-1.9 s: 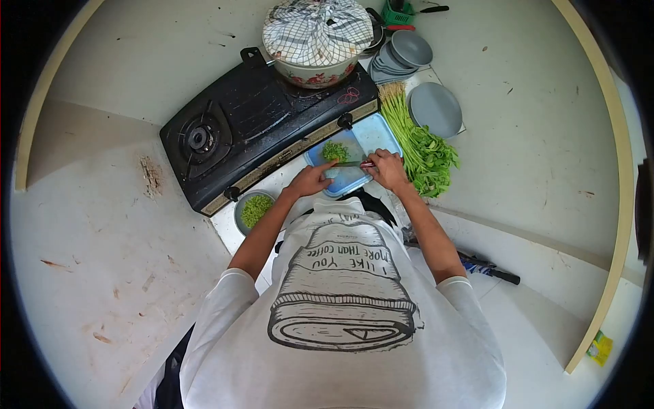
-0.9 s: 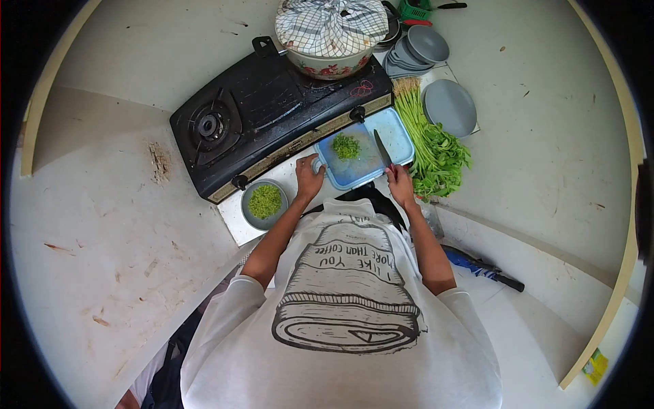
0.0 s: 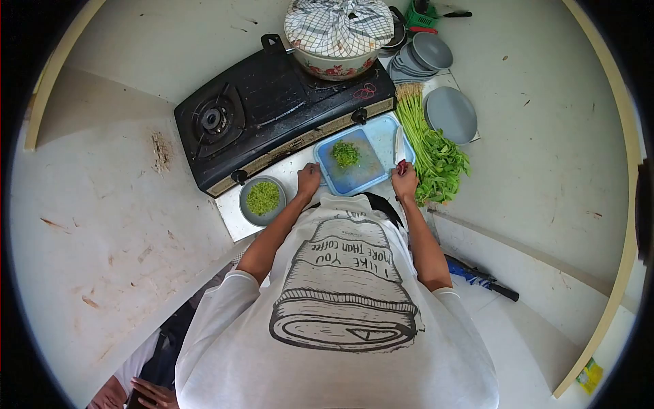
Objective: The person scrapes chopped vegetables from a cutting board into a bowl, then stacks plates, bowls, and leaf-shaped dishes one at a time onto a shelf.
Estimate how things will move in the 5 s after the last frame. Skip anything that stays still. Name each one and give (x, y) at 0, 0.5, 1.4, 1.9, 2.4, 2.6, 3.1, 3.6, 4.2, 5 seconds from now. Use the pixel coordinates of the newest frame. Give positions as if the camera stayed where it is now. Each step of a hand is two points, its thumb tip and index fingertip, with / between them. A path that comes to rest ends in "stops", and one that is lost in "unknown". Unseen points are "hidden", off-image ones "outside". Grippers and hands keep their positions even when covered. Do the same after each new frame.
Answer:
red-handled knife: (401, 154) (399, 170) (335, 182) (282, 221) (278, 215) (276, 212) (270, 218) (261, 198) (275, 195) (259, 194)
blue cutting board: (365, 154) (360, 170) (307, 206) (285, 210) (288, 217) stops
pile of chopped greens: (345, 154) (340, 167) (282, 203) (258, 207) (245, 221) (246, 219) hidden hidden hidden hidden
left hand: (318, 164)/(316, 166) (301, 172)/(314, 177) (242, 202)/(260, 208) (228, 208)/(242, 212) (232, 215)/(247, 219) (233, 217)/(249, 220) (233, 215)/(248, 219) stops
right hand: (394, 169)/(399, 167) (394, 185)/(399, 184) (348, 193)/(354, 188) (296, 223)/(297, 213) (288, 218)/(290, 207) (286, 215)/(291, 204) (278, 220)/(282, 210) (271, 202)/(277, 192) (285, 196)/(291, 189) (266, 197)/(274, 187)

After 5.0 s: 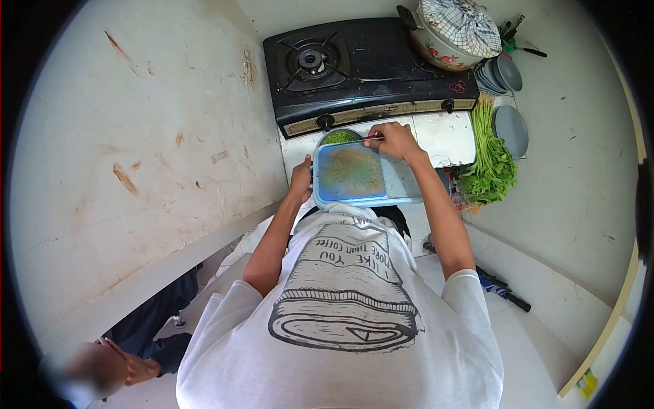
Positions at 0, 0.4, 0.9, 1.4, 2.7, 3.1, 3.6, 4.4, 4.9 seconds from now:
red-handled knife: (357, 140) (380, 133) (454, 168) (473, 155) (450, 147) (414, 145) (404, 134) stops
blue cutting board: (369, 174) (367, 173) (394, 168) (436, 150) (429, 145) stops
left hand: (308, 156)/(320, 164) (305, 154)/(318, 160) (331, 141)/(344, 151) (398, 131)/(393, 131) (396, 137)/(392, 132) (415, 129)/(415, 118) (397, 144)/(404, 130) (403, 141)/(408, 129) (435, 140)/(439, 132)
right hand: (367, 144)/(373, 139) (386, 140)/(398, 141) (445, 180)/(454, 181) (480, 163)/(485, 162) (472, 154)/(474, 152) (450, 149)/(447, 142) (440, 139)/(435, 130) (443, 136)/(441, 123) (471, 161)/(471, 151)

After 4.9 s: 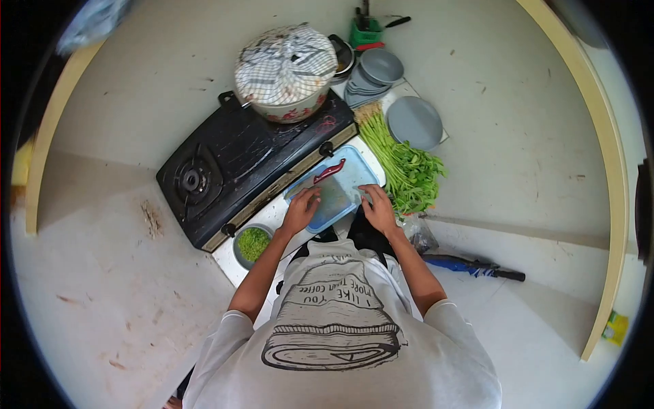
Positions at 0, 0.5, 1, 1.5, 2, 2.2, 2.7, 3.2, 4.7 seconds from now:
gray plate: (414, 123) (414, 123) (414, 123) (416, 121) (413, 124) (417, 136) (464, 165) (596, 260) (628, 233)
left hand: (318, 201)/(320, 190) (365, 139)/(370, 132) (393, 118)/(389, 111) (396, 112)/(393, 108) (387, 118)/(388, 107) (387, 117)/(386, 110) (414, 131)/(421, 116) (605, 212)/(612, 173) unknown
right hand: (365, 199)/(361, 189) (434, 172)/(433, 167) (438, 145)/(441, 144) (436, 145)/(441, 141) (441, 143)/(446, 136) (448, 162)/(454, 152) (501, 212)/(515, 195) (590, 316)/(607, 303) unknown

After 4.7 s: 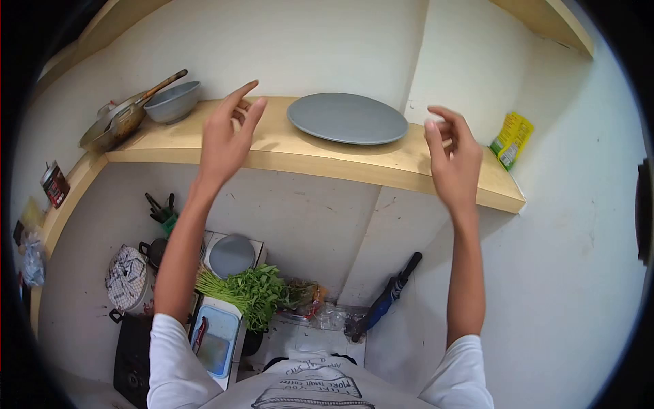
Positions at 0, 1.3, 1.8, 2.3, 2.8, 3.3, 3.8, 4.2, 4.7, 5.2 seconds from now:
gray plate: (232, 256) (232, 256) (232, 256) (233, 257) (219, 248) (211, 256) (236, 263) (294, 221) (356, 84) (349, 111)
left hand: (263, 102)/(255, 86) (198, 279)/(199, 276) (213, 264)/(210, 264) (216, 261)/(212, 264) (199, 256)/(200, 256) (181, 258)/(184, 254) (186, 265)/(192, 255) (199, 220)/(211, 198) (292, 72)/(294, 68) (295, 101)/(295, 96)
right hand: (428, 124)/(433, 112) (243, 267)/(243, 267) (250, 257)/(254, 250) (253, 259)/(257, 251) (242, 248)/(245, 240) (240, 253)/(242, 242) (282, 276)/(287, 239) (372, 244)/(387, 194) (422, 94)/(417, 86) (405, 118)/(407, 113)

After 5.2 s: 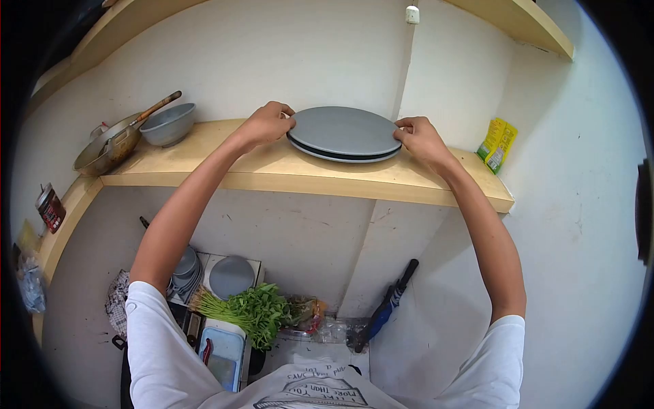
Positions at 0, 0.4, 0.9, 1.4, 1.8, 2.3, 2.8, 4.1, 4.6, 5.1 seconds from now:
gray plate: (232, 277) (232, 277) (232, 277) (232, 277) (232, 277) (232, 277) (232, 277) (227, 269) (210, 277) (225, 281)
left hand: (293, 122)/(291, 117) (298, 125)/(289, 121) (307, 153)/(286, 120) (286, 164)/(269, 127) (232, 287)/(227, 277) (196, 323)/(194, 318) (199, 302)/(199, 296) (207, 279)/(205, 277) (179, 280)/(182, 276) (180, 285)/(186, 278)
right hand: (397, 133)/(398, 128) (394, 136)/(399, 130) (387, 161)/(403, 127) (401, 170)/(415, 127) (294, 284)/(286, 262) (235, 310)/(234, 307) (239, 280)/(241, 279) (249, 268)/(249, 257) (232, 272)/(234, 258) (260, 279)/(261, 258)

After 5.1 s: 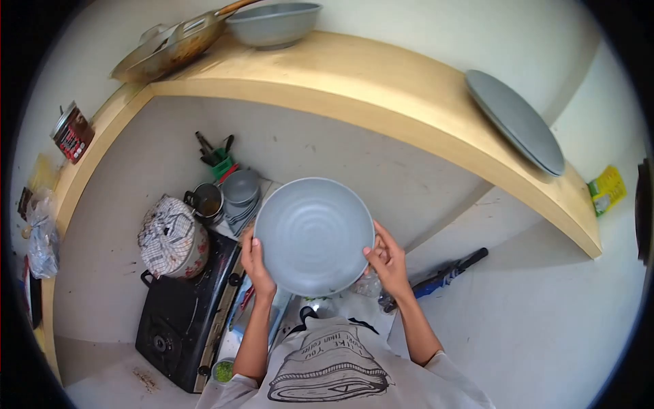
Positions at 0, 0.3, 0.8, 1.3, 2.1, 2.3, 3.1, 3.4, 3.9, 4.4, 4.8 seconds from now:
gray plate: (314, 237) (382, 253) (550, 147) (514, 98) (502, 110) (503, 110) (520, 118) stops
left hand: (254, 238)/(260, 226) (301, 261)/(307, 223) (540, 93)/(510, 58) (490, 72)/(469, 56) (477, 86)/(464, 70) (501, 91)/(464, 67) (522, 149)/(470, 74) (494, 145)/(473, 91) (293, 227)/(286, 209) (261, 235)/(260, 231) (271, 224)/(266, 219)
right hand: (365, 249)/(371, 221) (444, 282)/(456, 242) (613, 209)/(607, 173) (575, 147)/(566, 131) (561, 149)/(555, 140) (561, 146)/(556, 140) (572, 198)/(576, 165) (564, 217)/(571, 190) (382, 250)/(377, 238) (322, 225)/(321, 221) (318, 221)/(324, 217)

